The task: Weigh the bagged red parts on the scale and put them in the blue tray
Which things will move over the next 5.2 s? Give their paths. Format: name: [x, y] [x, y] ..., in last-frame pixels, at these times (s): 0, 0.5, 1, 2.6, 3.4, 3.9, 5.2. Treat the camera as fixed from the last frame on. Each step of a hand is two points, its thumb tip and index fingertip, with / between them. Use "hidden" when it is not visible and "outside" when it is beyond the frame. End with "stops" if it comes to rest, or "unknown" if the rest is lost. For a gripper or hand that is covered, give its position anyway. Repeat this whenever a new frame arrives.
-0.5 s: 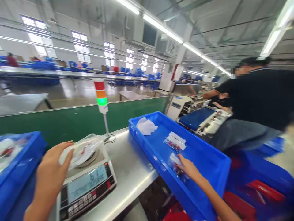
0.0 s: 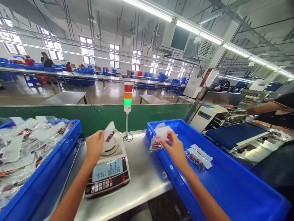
clear bag of red parts: [109, 134] [12, 150] hidden hidden hidden hidden hidden
clear bag of red parts: [159, 139] [105, 142] [105, 142] hidden [133, 178] [137, 186] [117, 134]
clear bag of red parts: [199, 157] [199, 157] [196, 156] hidden [108, 143] [108, 143] [84, 135]
left hand: [102, 134]/[105, 135] [21, 147]/[20, 147] [82, 145]/[82, 142] unknown
right hand: [158, 138]/[161, 135] [131, 148]/[130, 134] [198, 165]/[197, 162] [118, 144]/[110, 149] [150, 169]/[150, 184] [152, 177]/[145, 176] [128, 132]/[124, 134]

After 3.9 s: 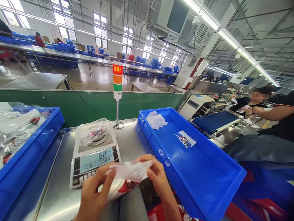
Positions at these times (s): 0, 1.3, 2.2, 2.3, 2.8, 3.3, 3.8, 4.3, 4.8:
clear bag of red parts: [129, 176] [105, 123] [88, 138] stops
clear bag of red parts: [94, 134] [62, 126] [129, 172] [130, 174] [125, 169] [122, 163] [121, 164] [118, 164] [116, 157]
left hand: [114, 173]/[117, 167] [57, 123]/[59, 123] [128, 168]/[127, 163] [129, 170]/[129, 166] [118, 168]/[118, 162] [111, 166]/[107, 170] [110, 174]/[105, 174] [106, 178]/[102, 179] [111, 175]/[104, 166]
right hand: [144, 166]/[137, 164] [118, 121]/[114, 123] [139, 162]/[140, 167] [140, 165]/[140, 169] [134, 162]/[133, 168] [133, 145]/[130, 155] [127, 145]/[129, 154] [126, 148]/[131, 157] [126, 138]/[128, 146]

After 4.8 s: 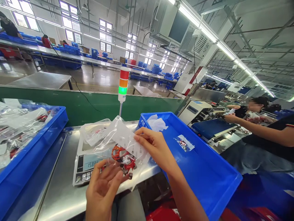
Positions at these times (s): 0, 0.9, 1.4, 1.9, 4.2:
clear bag of red parts: [96, 134] [96, 134] [101, 132] outside hidden
clear bag of red parts: [124, 152] [133, 150] [135, 131] [96, 136] hidden
left hand: [120, 168]/[111, 162] [115, 159]/[111, 152] [98, 128]/[101, 128] outside unknown
right hand: [133, 136]/[134, 143] [136, 144]/[144, 152] [136, 127]/[134, 130] [122, 133]/[117, 130] [170, 131]/[171, 130]

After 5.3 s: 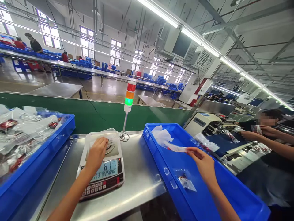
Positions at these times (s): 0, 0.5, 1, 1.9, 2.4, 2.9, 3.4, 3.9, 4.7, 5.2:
clear bag of red parts: [176, 148] [104, 142] [103, 145] [101, 135] [90, 158] [127, 210] [127, 192] [133, 172] [136, 169] [133, 168]
clear bag of red parts: [185, 180] [185, 180] [184, 182] [147, 145] [125, 143] [104, 141] stops
right hand: [186, 151]/[185, 150] [122, 140]/[118, 138] [182, 191]/[177, 179] [147, 151]/[148, 139] [121, 138]/[111, 142] [139, 190]/[137, 200] [145, 177]/[141, 189] [155, 163]/[148, 171] [158, 161]/[153, 176] [155, 160]/[151, 174]

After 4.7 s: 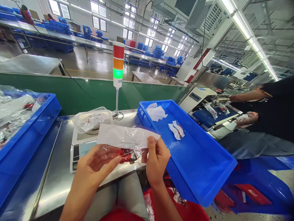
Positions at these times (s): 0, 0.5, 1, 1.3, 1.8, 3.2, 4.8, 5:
clear bag of red parts: [126, 145] [123, 145] [119, 152] [119, 149] [117, 150] [124, 161] [92, 123] [92, 123]
left hand: [122, 155]/[115, 149] [117, 154]/[114, 147] [113, 157]/[109, 152] [113, 157]/[107, 148] [116, 158]/[105, 150] [115, 152]/[117, 161] [46, 156]/[49, 154] [53, 155]/[56, 153]
right hand: [150, 136]/[145, 149] [146, 135]/[142, 148] [143, 133]/[136, 142] [144, 135]/[136, 147] [140, 136]/[137, 151] [131, 157]/[133, 161] [177, 137]/[180, 136] [182, 143]/[181, 141]

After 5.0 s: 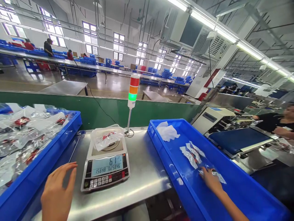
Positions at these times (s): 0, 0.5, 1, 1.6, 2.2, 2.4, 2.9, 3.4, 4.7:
clear bag of red parts: [108, 139] [113, 137] [83, 121] hidden hidden hidden hidden hidden hidden
clear bag of red parts: [190, 156] [190, 156] [190, 156] [190, 156] [192, 155] [193, 155] [135, 129] hidden [109, 139]
clear bag of red parts: [213, 176] [206, 160] [105, 140] [105, 140] [105, 140] [106, 139] [94, 127] [107, 151] [142, 148]
left hand: [74, 168]/[76, 167] [112, 144]/[114, 141] [62, 116]/[64, 118] [63, 147]/[64, 143] [91, 151]/[91, 147] [105, 148]/[105, 143] [87, 128]/[88, 127] [98, 143]/[96, 138] [142, 168]/[136, 159]
right hand: [201, 172]/[200, 170] [206, 157]/[201, 156] [120, 136]/[112, 133] [178, 142]/[178, 139] unknown

